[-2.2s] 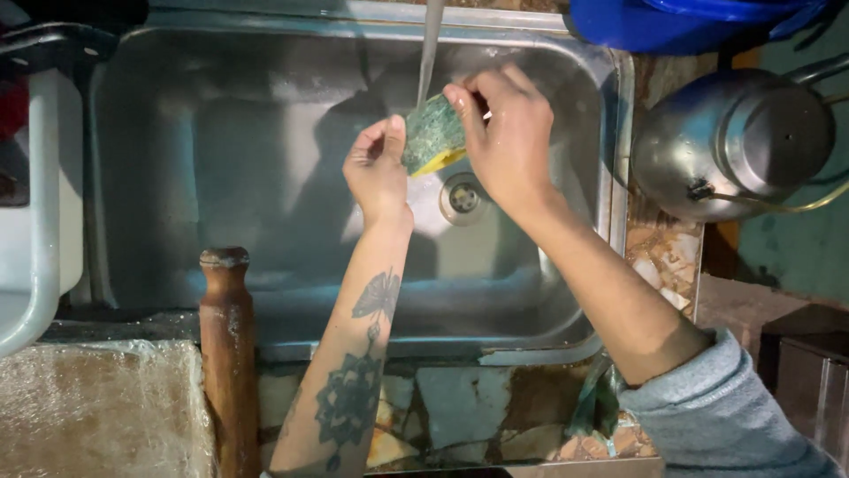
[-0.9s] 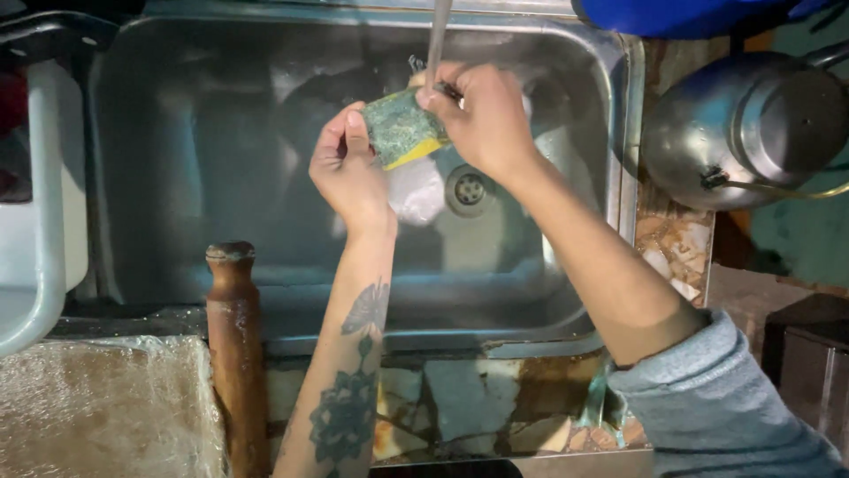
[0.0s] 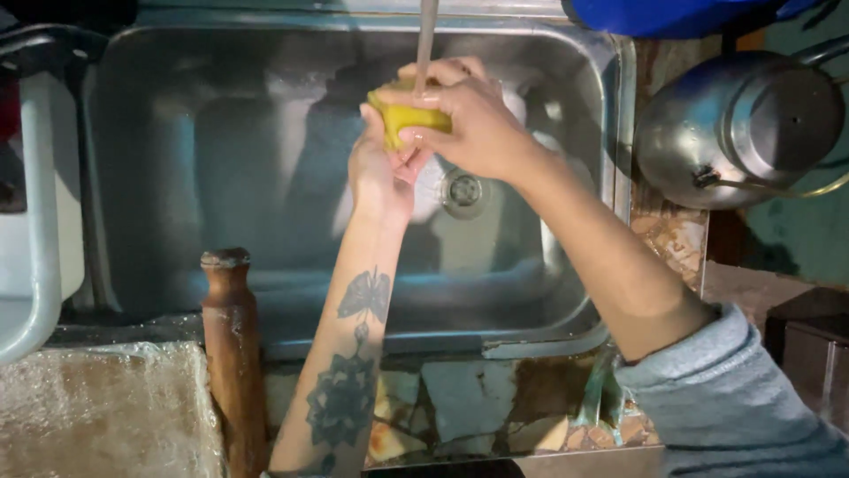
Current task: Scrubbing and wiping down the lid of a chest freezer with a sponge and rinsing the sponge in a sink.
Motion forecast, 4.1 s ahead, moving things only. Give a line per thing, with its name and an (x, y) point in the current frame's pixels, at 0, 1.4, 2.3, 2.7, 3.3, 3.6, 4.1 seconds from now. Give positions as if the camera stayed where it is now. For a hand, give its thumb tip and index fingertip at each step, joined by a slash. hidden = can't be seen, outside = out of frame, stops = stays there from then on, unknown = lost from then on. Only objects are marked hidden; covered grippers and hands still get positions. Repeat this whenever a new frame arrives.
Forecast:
yellow and green sponge: (409, 117) (381, 103) (392, 119) (409, 125) (383, 101) (416, 127) (422, 144)
left hand: (363, 107)/(396, 96) (377, 108)/(388, 105) (356, 131)/(371, 127) (384, 119)/(371, 93) (350, 105)/(357, 85) (379, 114)/(390, 89) (363, 93)/(415, 85)
right hand: (405, 135)/(386, 93) (402, 149)/(402, 143) (425, 71)/(420, 77) (406, 89)/(404, 72) (417, 119)/(406, 99) (415, 70)/(405, 66) (402, 96)/(405, 78)

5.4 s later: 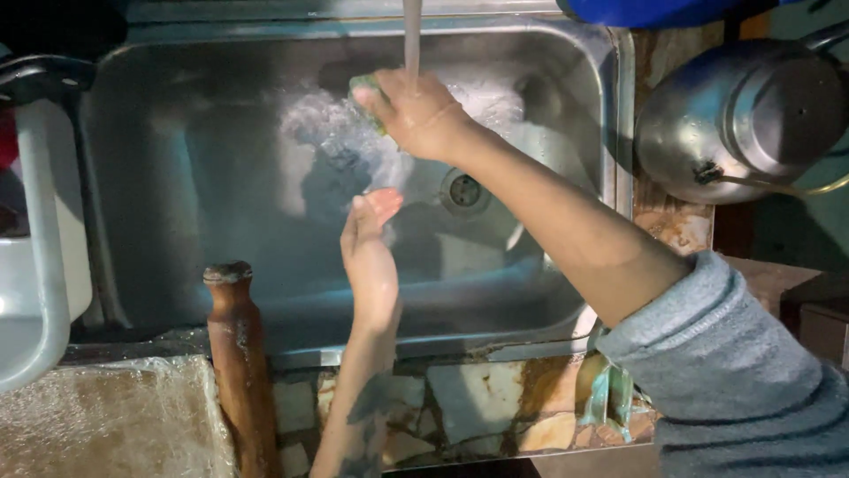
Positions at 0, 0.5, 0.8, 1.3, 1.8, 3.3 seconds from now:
yellow and green sponge: (371, 104) (399, 93) (404, 85) (415, 98) (445, 250) (491, 163)
left hand: (352, 199)/(389, 192) outside outside (363, 15)/outside (389, 319)/(351, 288) (433, 440)/(439, 396)
right hand: (357, 98)/(385, 99) (403, 47)/(374, 40) (389, 70)/(384, 31) (407, 83)/(417, 101) (454, 292)/(432, 252) (452, 158)/(479, 182)

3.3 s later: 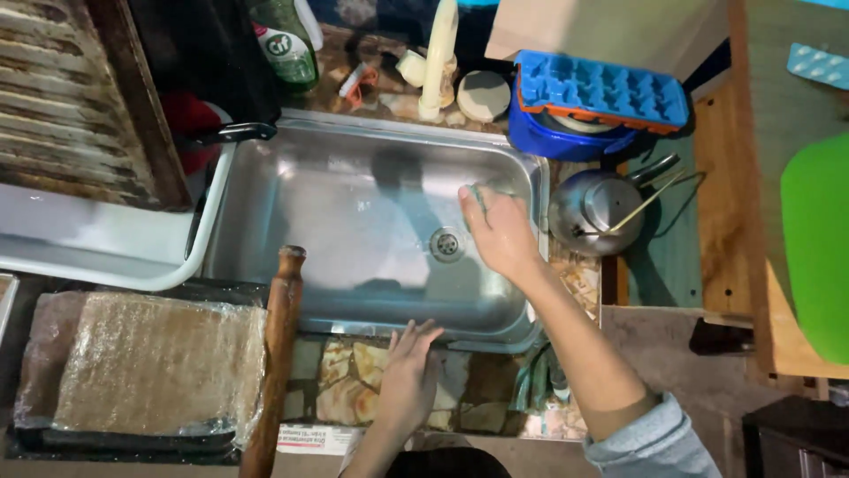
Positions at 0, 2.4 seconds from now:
yellow and green sponge: (479, 199) outside
right hand: (463, 194)/(473, 209) outside

